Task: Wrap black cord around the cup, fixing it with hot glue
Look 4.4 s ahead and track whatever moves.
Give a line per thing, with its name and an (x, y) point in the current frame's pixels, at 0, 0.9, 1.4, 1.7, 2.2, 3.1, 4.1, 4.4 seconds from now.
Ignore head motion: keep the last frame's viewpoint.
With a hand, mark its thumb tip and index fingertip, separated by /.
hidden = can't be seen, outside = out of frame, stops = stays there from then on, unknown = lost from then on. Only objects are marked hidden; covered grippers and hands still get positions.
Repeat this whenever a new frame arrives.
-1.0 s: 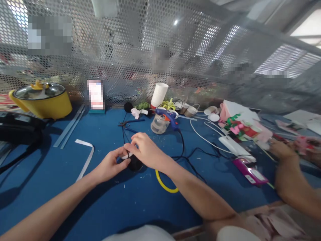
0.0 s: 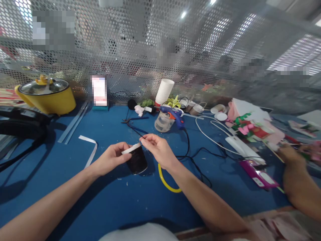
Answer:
black cord-wrapped paper cup: (136, 159) (137, 158) (138, 157) (135, 163) (110, 129) (103, 118) (139, 160) (137, 162)
black cord: (138, 133) (138, 133) (137, 135) (133, 137) (127, 118) hidden (135, 133) (133, 131)
left hand: (134, 155)/(127, 157) (130, 154)/(123, 155) (134, 157)/(133, 155) (136, 153)/(130, 159) (105, 126)/(101, 130) (96, 118)/(91, 125) (136, 158)/(130, 164) (135, 157)/(130, 162)
right hand: (142, 140)/(142, 142) (141, 139)/(142, 143) (140, 140)/(140, 143) (136, 144)/(137, 146) (141, 132)/(138, 132) (139, 136)/(138, 133) (138, 130)/(130, 150) (134, 142)/(132, 146)

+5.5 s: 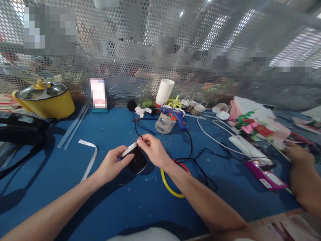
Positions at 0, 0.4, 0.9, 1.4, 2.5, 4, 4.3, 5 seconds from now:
black cord-wrapped paper cup: (136, 159) (135, 159) (136, 160) (135, 161) (134, 151) (134, 152) stops
blue hot glue gun: (174, 113) (174, 113) (174, 113) (174, 113) (174, 113) (154, 152) stops
left hand: (133, 154)/(129, 159) (132, 155)/(128, 160) (132, 156)/(127, 162) (131, 155)/(128, 160) (129, 149)/(127, 156) (128, 150)/(127, 154) stops
right hand: (138, 140)/(139, 143) (138, 140)/(139, 143) (137, 142)/(136, 145) (134, 145)/(133, 145) (173, 116)/(174, 123) (149, 157)/(148, 157) (149, 158)/(152, 162) (148, 156)/(150, 161)

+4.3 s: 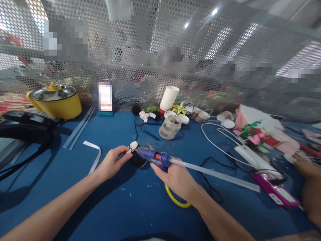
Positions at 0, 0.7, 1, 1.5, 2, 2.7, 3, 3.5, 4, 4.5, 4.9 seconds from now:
blue hot glue gun: (157, 157) (156, 158) (156, 158) (159, 157) (158, 158) (160, 157) (159, 156) (161, 154) (162, 151) (159, 157) (163, 150)
left hand: (133, 154)/(131, 158) (131, 154)/(130, 158) (131, 153)/(131, 158) (133, 154)/(132, 157) (133, 154)/(133, 148) stops
right hand: (153, 163)/(156, 167) (153, 162)/(154, 166) (153, 162)/(154, 168) (154, 163)/(157, 169) (155, 161)/(156, 165) (156, 161)/(154, 163) (155, 161)/(154, 163) (156, 159)/(155, 162) (156, 158)/(156, 161) (155, 162)/(154, 163) (157, 157)/(161, 164)

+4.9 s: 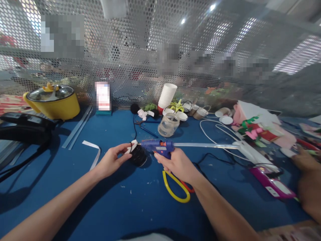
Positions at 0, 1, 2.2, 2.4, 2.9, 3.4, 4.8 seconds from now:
black cord-wrapped paper cup: (138, 154) (138, 154) (137, 155) (138, 156) (139, 160) (137, 162) (136, 161)
blue hot glue gun: (161, 147) (165, 141) (175, 117) stops
right hand: (156, 154)/(160, 161) (160, 150)/(162, 153) (179, 121)/(178, 124) (145, 138)/(143, 143) (133, 149)/(136, 148) (137, 149)/(138, 153) (145, 143)/(148, 148)

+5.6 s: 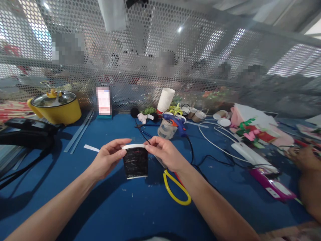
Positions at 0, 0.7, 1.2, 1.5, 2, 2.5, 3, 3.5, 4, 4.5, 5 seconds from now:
black cord-wrapped paper cup: (135, 161) (134, 169) (135, 169) (134, 168) (134, 154) stops
blue hot glue gun: (175, 120) (175, 120) (175, 120) (175, 120) (175, 120) (176, 119) (168, 130) (154, 150) (154, 151) (153, 152) (156, 150)
black cord: (143, 135) (134, 142) (135, 142) (135, 142) (134, 135) stops
left hand: (128, 150)/(130, 141) (137, 162)/(135, 166) (136, 161)/(134, 162) (136, 162)/(136, 164) (131, 152)/(129, 155) (131, 154)/(127, 159) stops
right hand: (146, 147)/(149, 149) (140, 158)/(143, 161) (142, 157)/(146, 159) (141, 159)/(145, 162) (176, 122)/(180, 120) (173, 124)/(175, 129) (162, 140)/(161, 143) (151, 158)/(150, 160) stops

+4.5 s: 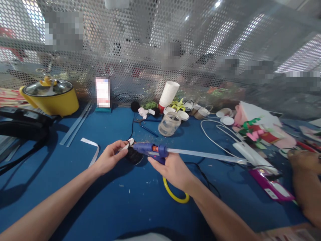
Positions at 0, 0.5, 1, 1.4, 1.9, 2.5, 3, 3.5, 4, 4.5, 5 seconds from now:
blue hot glue gun: (153, 150) (156, 148) (156, 146) (155, 149) (159, 143) (159, 145) (156, 149) (159, 143) (158, 147) (159, 146) (161, 141)
right hand: (150, 156)/(149, 155) (152, 155)/(150, 157) (152, 156)/(150, 158) (151, 157)/(151, 159) (154, 152)/(161, 163) (153, 154)/(162, 164) (151, 158)/(156, 165) (154, 152)/(161, 162) (152, 156)/(159, 164) (153, 155)/(160, 163) (155, 150)/(159, 155)

